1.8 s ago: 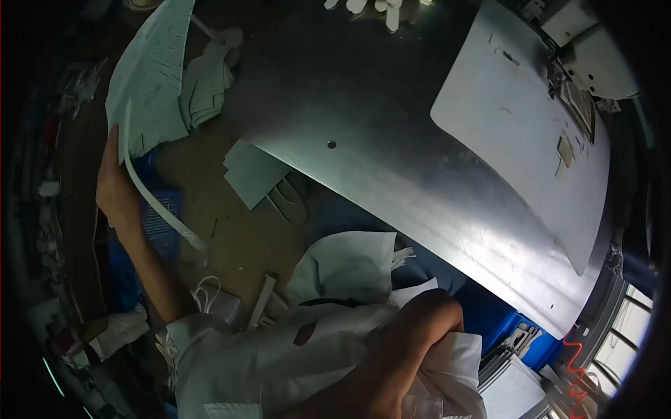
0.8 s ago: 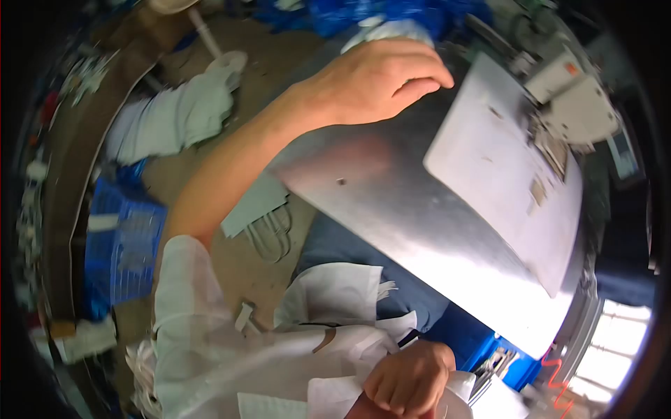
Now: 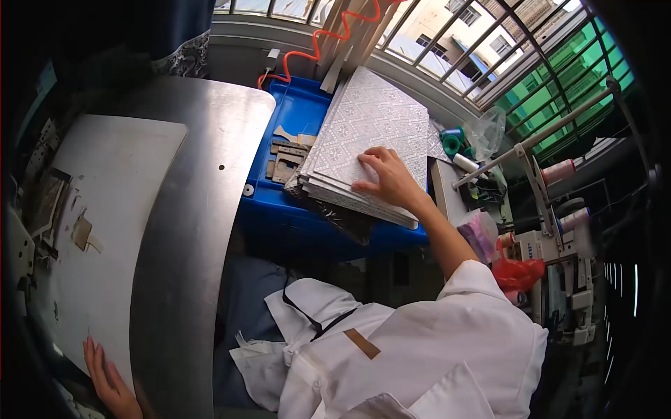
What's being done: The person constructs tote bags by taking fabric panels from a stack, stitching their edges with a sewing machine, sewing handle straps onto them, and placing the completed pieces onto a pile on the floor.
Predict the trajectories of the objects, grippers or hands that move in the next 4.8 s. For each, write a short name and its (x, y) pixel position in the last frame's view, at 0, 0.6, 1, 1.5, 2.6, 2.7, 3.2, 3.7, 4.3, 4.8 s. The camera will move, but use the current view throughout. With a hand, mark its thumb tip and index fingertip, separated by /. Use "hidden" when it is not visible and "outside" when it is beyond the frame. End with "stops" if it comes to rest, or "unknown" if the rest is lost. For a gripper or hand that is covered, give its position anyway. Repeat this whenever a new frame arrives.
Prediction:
silver patterned fabric panel: (372, 134) (412, 114) (458, 83) (124, 248) (70, 290) (81, 286) (94, 259) (80, 251) (68, 247) (61, 240)
left hand: (106, 367)/(96, 348) (109, 364)/(101, 349) (109, 363)/(98, 346) (73, 379)/(89, 369) unknown
right hand: (354, 180)/(359, 154) (427, 137)/(429, 137) (481, 49)/(469, 48) (152, 396)/(141, 383) unknown

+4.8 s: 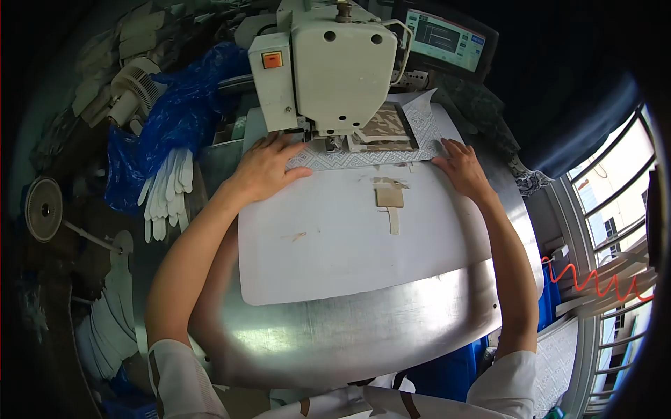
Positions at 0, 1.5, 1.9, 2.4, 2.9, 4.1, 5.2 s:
silver patterned fabric panel: (356, 155) (345, 155) (360, 158) (371, 159) (366, 158) (353, 159) (363, 159)
left hand: (307, 174)/(303, 143) (280, 168)/(286, 140) (274, 168)/(281, 137) (273, 166)/(281, 137) (274, 167)/(282, 135) (276, 168)/(278, 134) (276, 167)/(276, 136)
right hand: (434, 164)/(443, 139) (450, 144)/(452, 139) (450, 147)/(456, 144) (450, 153)/(455, 149) stops

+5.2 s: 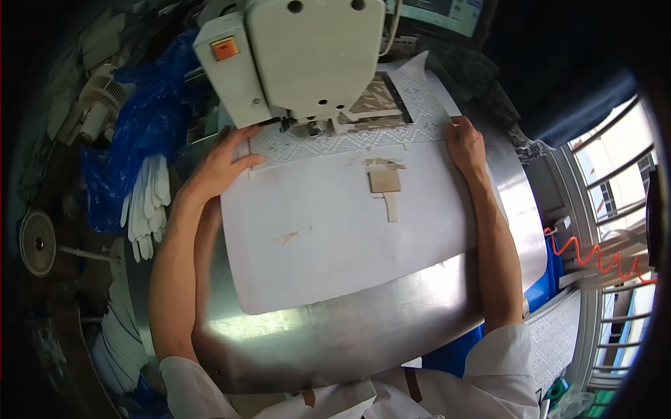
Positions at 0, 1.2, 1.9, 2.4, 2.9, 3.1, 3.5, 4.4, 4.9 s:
white handle strap: hidden hidden (193, 242) (276, 316) (301, 336) (294, 357) (309, 352) (291, 319) (295, 320)
left hand: (256, 161)/(251, 125) (244, 171)/(237, 140) (208, 252)/(210, 244) (267, 275)/(276, 259) (342, 268)/(345, 257) (339, 242)/(327, 247) (335, 222)/(323, 222) (299, 142)/(316, 129) (296, 135)/(294, 127)
right hand: (450, 124)/(454, 120) (459, 122)/(461, 123) (456, 121)/(460, 112) (302, 341)/(290, 328) (351, 265)/(342, 296) (348, 228)/(328, 229) (353, 189)/(352, 174) (334, 155)/(332, 143) (338, 153)/(335, 139)

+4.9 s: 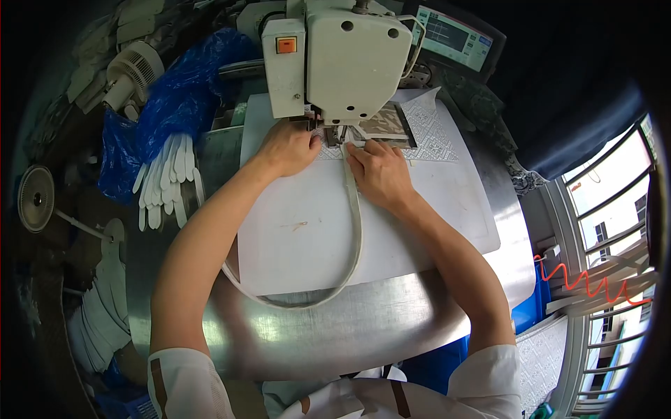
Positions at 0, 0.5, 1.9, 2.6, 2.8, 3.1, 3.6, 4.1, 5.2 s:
silver patterned fabric panel: (372, 147) (372, 147) (372, 147) (331, 143) (321, 143) (301, 142) (320, 145) (315, 145) (313, 143)
white handle strap: (294, 305) (278, 307) (278, 307) (278, 307) (278, 307) (254, 318) (249, 324) (244, 323) (240, 320)
left hand: (317, 138)/(316, 131) (314, 141)/(318, 130) (320, 164)/(317, 125) (294, 151)/(320, 138) (269, 151)/(298, 140) (248, 155)/(278, 143) (244, 159)/(277, 146) (244, 160)/(273, 148) (237, 158)/(262, 145)
right hand: (352, 159)/(351, 147) (374, 166)/(371, 154) (443, 220)/(441, 211) (419, 159)/(417, 154) (404, 160)/(404, 157) (390, 172)/(389, 170) (380, 170)/(382, 165) (379, 168)/(378, 164) (375, 164)/(375, 162)

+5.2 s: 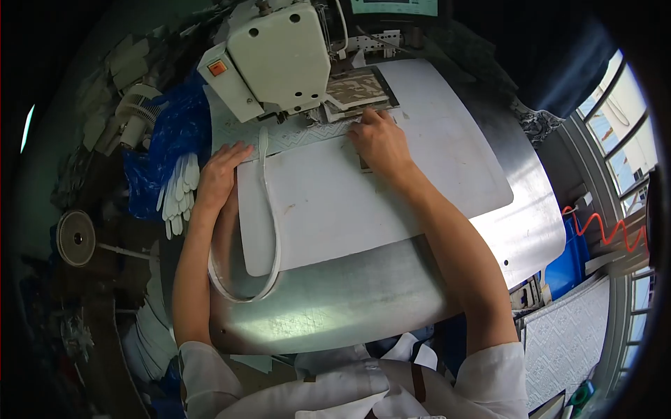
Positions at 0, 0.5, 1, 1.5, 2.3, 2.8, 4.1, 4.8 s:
silver patterned fabric panel: (294, 131) (279, 136) (281, 136) (282, 136) (289, 132) (283, 127) stops
white handle strap: (250, 300) (263, 298) (263, 299) (263, 300) (261, 300) (257, 298) (298, 256) (304, 329)
left hand: (231, 162)/(249, 145) (233, 167)/(250, 152) (231, 168)/(250, 152) (233, 167)/(250, 152) (235, 166)/(249, 151) (232, 167)/(252, 153) (289, 289)/(297, 279) (251, 270)/(275, 242)
right hand: (353, 135)/(355, 134) (351, 133)/(355, 131) (352, 134)/(355, 129) (355, 135)/(356, 129) (357, 134)/(358, 131) (360, 137)/(362, 137) (303, 222)/(270, 191) (274, 320)/(285, 330)

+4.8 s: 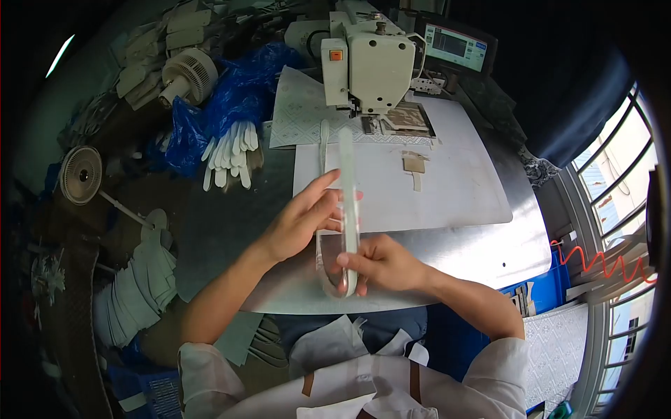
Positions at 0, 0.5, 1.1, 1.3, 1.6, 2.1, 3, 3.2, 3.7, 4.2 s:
white handle strap: (335, 293) (315, 310) (348, 263) (350, 250) (355, 245) (353, 256) (351, 256) (351, 255) (354, 252) (351, 243)
left hand: (341, 203)/(356, 192) (358, 225)/(360, 252) (395, 237)/(380, 257) (401, 215)/(390, 236) (363, 145)/(360, 142) (361, 130)/(375, 123) (364, 131)/(377, 123) (363, 130)/(373, 123) (360, 125)/(357, 121) (356, 128)/(352, 122)
right hand: (339, 258)/(336, 277) (384, 211)/(373, 231) (410, 148)/(402, 154) (392, 146)/(384, 149) (383, 142)/(388, 137) (380, 145)/(382, 138) (391, 145)/(384, 134) stops

